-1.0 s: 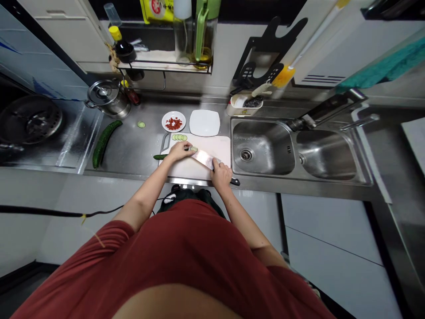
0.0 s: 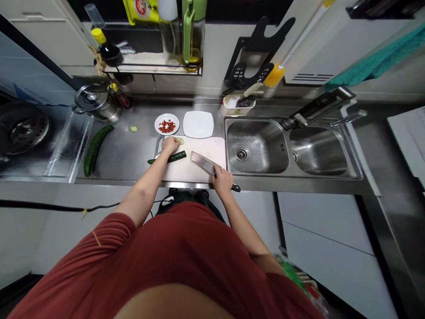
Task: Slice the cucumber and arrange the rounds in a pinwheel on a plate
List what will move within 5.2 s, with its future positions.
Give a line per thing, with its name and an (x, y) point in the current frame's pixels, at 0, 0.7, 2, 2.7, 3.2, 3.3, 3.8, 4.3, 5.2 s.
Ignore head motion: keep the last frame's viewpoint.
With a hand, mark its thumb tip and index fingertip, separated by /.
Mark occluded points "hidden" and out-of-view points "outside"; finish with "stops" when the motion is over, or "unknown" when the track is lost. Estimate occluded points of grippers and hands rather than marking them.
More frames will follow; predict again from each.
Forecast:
cleaver with black handle: (207, 166) (207, 165) (191, 157) (189, 159) stops
left hand: (179, 143)/(178, 145) (179, 141)/(178, 142) (183, 155)/(185, 153) stops
right hand: (214, 176)/(215, 166) (213, 176)/(215, 166) (195, 167)/(195, 166) (194, 170)/(193, 169) (195, 173)/(194, 172) (195, 172)/(193, 171) stops

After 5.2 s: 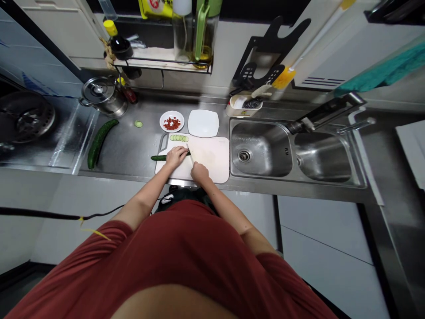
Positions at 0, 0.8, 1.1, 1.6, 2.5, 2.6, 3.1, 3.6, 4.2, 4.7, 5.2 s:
cleaver with black handle: (191, 158) (191, 158) (192, 160) (190, 154) (191, 156) (191, 155) (193, 160) (191, 157) (192, 160) (194, 164) (200, 163)
right hand: (196, 169)/(194, 167) (196, 170)/(194, 168) (196, 171)/(195, 170) (194, 166)/(193, 164) (195, 167)/(194, 166) (194, 166)/(193, 165) (196, 172)/(195, 171) (195, 167)/(193, 166) (196, 172)/(195, 170) (198, 177)/(197, 176) (205, 176)/(204, 174)

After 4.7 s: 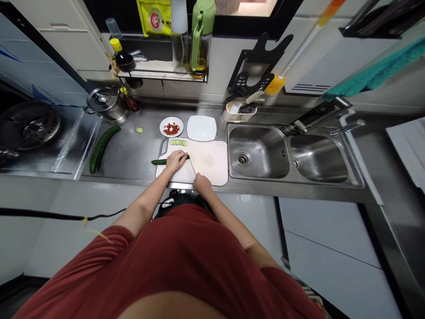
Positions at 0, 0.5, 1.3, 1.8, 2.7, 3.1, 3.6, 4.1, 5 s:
cleaver with black handle: (193, 167) (199, 167) (206, 167) (208, 170) (211, 167) (210, 167) (209, 166) (204, 165) (196, 156)
thin cucumber round: hidden (192, 157) (197, 156) (198, 157) (187, 143) stops
left hand: (186, 156)/(187, 155) (186, 156)/(188, 154) (197, 159)/(198, 154) (197, 158)/(198, 156) (184, 144)/(186, 140) (185, 145)/(185, 144) (185, 144)/(185, 143) (175, 149)/(176, 148) (184, 155)/(185, 154)
right hand: (198, 180)/(197, 179) (205, 179)/(204, 177) (210, 174)/(212, 165) (212, 177)/(213, 168) (217, 179)/(218, 171) (216, 178)/(217, 170) (216, 177)/(215, 171) (212, 176)/(211, 172) (199, 166)/(200, 166)

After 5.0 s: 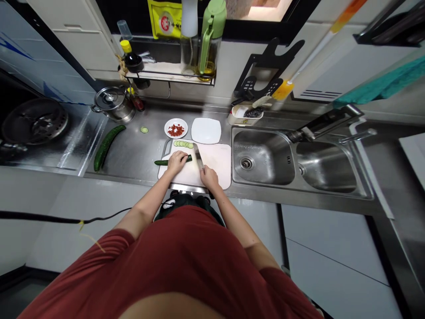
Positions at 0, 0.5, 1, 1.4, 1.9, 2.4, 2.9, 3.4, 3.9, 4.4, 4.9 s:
right hand: (202, 169)/(202, 169) (198, 169)/(198, 169) (197, 170)/(198, 169) (199, 176)/(199, 176) stops

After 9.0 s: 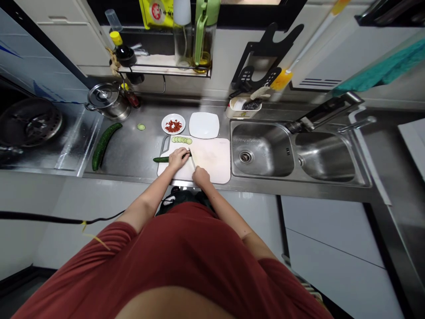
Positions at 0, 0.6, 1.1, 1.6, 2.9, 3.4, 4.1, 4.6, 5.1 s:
cleaver with black handle: (193, 161) (194, 164) (196, 167) (206, 162) (213, 164) (215, 163) (213, 162) (206, 159) (198, 157)
thin cucumber round: hidden hidden hidden (197, 152) hidden (193, 140) stops
right hand: (197, 173)/(196, 172) (197, 175)/(196, 173) (200, 178)/(199, 177) (214, 171)/(215, 161) (220, 176)/(222, 165) (221, 175)/(223, 165) (220, 173)/(221, 166) (213, 168)/(213, 166) (201, 165)/(201, 166)

